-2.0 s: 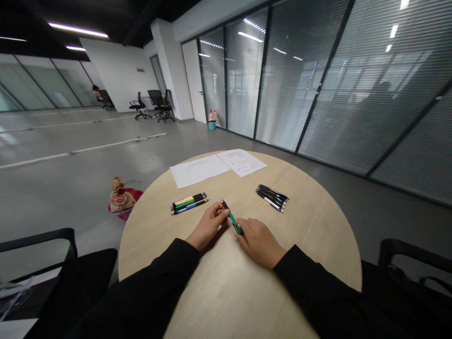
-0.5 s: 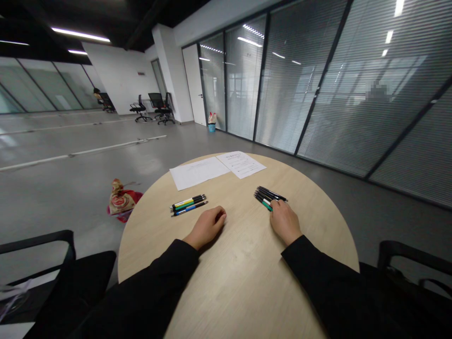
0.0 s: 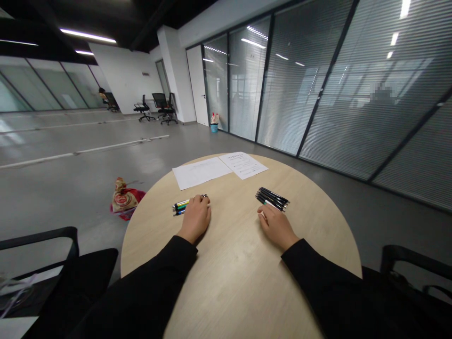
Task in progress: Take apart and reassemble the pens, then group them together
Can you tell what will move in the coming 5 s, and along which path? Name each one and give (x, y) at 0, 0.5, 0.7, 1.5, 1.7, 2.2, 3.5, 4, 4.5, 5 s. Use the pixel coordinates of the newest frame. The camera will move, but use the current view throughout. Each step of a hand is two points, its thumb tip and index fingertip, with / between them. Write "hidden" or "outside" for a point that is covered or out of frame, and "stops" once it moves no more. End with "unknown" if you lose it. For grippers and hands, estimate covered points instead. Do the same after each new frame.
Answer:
green pen with black grip: (182, 208) (188, 206) (190, 205) (199, 201) (209, 199) (241, 218) (242, 215) (242, 209) (238, 210) (237, 212)
left hand: (209, 208)/(210, 204) (197, 203)/(198, 200) (197, 204)/(198, 201) (201, 201)/(205, 199) (211, 202)/(215, 199) (234, 221)/(236, 224) (226, 215)/(225, 215) stops
right hand: (261, 214)/(258, 214) (255, 218)/(251, 221) (254, 219)/(250, 221) (252, 220)/(249, 222) (252, 220)/(248, 222) (248, 220)/(243, 217) (256, 213)/(252, 211) (256, 212)/(255, 213) stops

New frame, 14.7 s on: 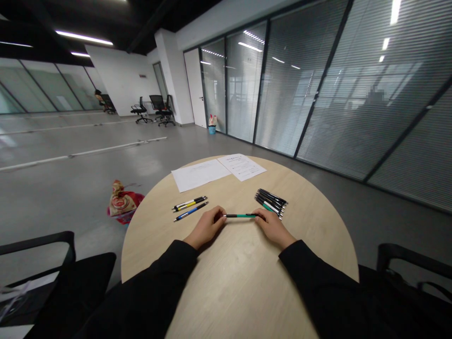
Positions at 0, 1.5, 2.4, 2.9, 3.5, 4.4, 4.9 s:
left hand: (226, 218)/(226, 219) (226, 217)/(226, 218) (222, 214)/(223, 213) (220, 218)/(223, 218) (223, 216)/(223, 215) (215, 206)/(214, 210) (210, 202)/(207, 204)

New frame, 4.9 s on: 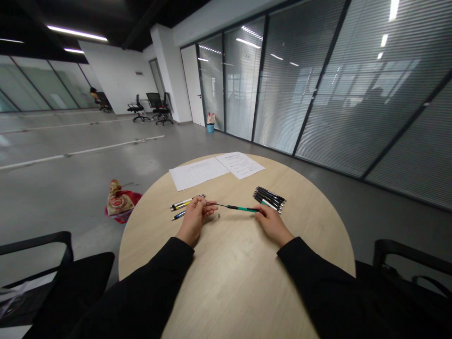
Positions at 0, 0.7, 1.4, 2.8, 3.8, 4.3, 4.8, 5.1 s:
thin pen refill: (218, 204) (215, 203) (220, 210) (234, 218) stops
left hand: (208, 201)/(205, 202) (206, 201)/(203, 203) (221, 207)/(217, 209) (215, 215)/(215, 217) (209, 215)/(214, 211) (213, 216)/(218, 211) (225, 219)/(228, 217) (225, 218)/(226, 223)
right hand: (256, 213)/(251, 212) (257, 216)/(252, 214) (246, 219)/(246, 216) (248, 221)/(247, 224) (254, 214)/(253, 218) (254, 216)/(252, 219) (257, 213)/(255, 215) (258, 212)/(255, 212)

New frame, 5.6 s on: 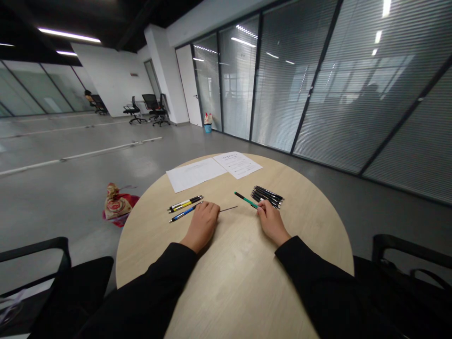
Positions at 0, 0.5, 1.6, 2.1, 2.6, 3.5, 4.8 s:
green pen with black grip: (246, 200) (247, 201) (245, 203) (241, 209) (236, 213) (237, 213) (238, 207)
thin pen refill: (227, 209) (220, 202) (220, 203) (219, 206) (219, 212) hidden hidden
left hand: (218, 213)/(220, 217) (212, 209)/(216, 209) (210, 208)/(214, 208) (208, 207)/(213, 207) (218, 213)/(221, 211) (220, 211)/(219, 216) (213, 213)/(217, 214)
right hand: (259, 208)/(257, 208) (259, 208)/(257, 209) (258, 209)/(256, 210) (256, 212)/(252, 212) (250, 215)/(245, 215) (251, 214)/(246, 214) (252, 211)/(247, 210)

